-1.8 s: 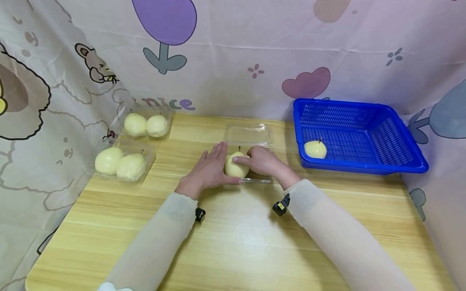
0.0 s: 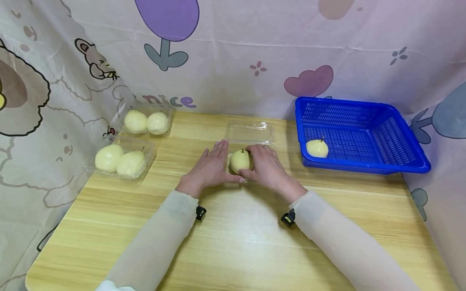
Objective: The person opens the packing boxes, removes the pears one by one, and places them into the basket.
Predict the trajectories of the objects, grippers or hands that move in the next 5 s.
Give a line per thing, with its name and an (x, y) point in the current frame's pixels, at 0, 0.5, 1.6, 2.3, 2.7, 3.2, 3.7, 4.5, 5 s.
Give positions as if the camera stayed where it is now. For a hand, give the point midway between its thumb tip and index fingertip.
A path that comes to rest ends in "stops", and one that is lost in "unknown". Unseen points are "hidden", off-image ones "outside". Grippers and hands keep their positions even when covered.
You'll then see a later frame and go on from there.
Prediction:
yellow pear: (241, 162) (241, 162) (248, 154) (293, 116) (323, 111) (322, 123) (317, 127) (314, 132) (315, 133)
right hand: (238, 161) (237, 161) (244, 156) (290, 117) (319, 108) (318, 121) (315, 123) (311, 129) (311, 126)

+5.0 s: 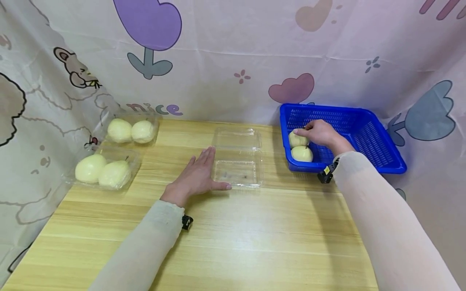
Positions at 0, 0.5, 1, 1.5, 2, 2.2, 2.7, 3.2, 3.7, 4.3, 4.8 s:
open clear plastic clamshell box: (237, 156) (239, 160) (239, 171) (238, 173) (241, 176) (242, 177) (244, 187) (255, 197) (270, 210) (295, 215) (320, 215)
left hand: (217, 167) (217, 172) (215, 183) (214, 190) unknown
right hand: (296, 131) (301, 121) (292, 121) (254, 159) unknown

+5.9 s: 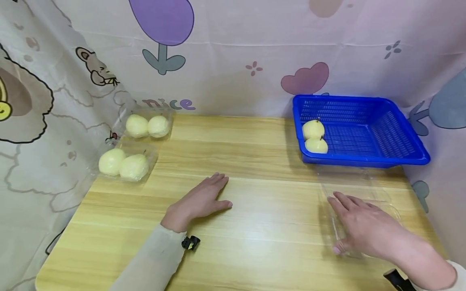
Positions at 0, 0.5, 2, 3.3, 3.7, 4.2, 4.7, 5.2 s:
open clear plastic clamshell box: (360, 209) (372, 208) (378, 209) stops
closed clear box with two pears: (125, 162) (125, 162) (125, 162) (134, 162) (150, 162) (171, 162) (193, 164) (202, 165)
right hand: (328, 224) (343, 225) (317, 169) (300, 171) (292, 167) (270, 161) (253, 167) (241, 170)

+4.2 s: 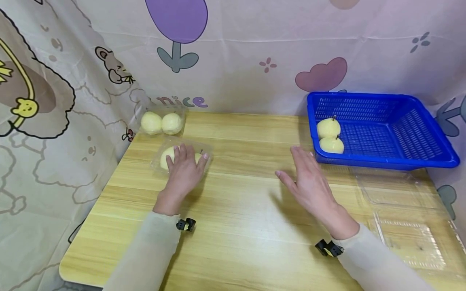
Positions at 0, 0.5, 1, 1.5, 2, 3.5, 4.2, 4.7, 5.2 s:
closed clear box with two pears: (183, 159) (204, 161) (213, 163) (226, 164) (238, 165) (250, 163) (249, 162) (246, 161) (245, 160)
left hand: (192, 149) (219, 154) (216, 155) unknown
right hand: (282, 160) (264, 166) (253, 169) (243, 172) (251, 170) (262, 169) (258, 171) (255, 176) unknown

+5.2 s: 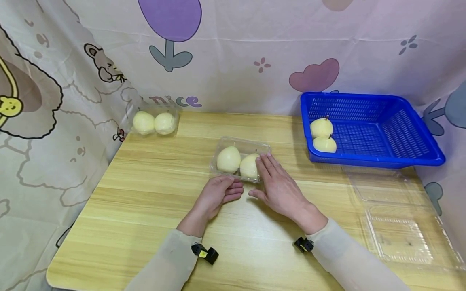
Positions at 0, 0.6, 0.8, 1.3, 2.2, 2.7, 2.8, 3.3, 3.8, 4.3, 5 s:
left hand: (233, 181) (244, 183) (246, 184) (247, 184) (246, 180) (246, 181) (246, 181) (246, 181) (247, 182) (247, 184) (245, 180)

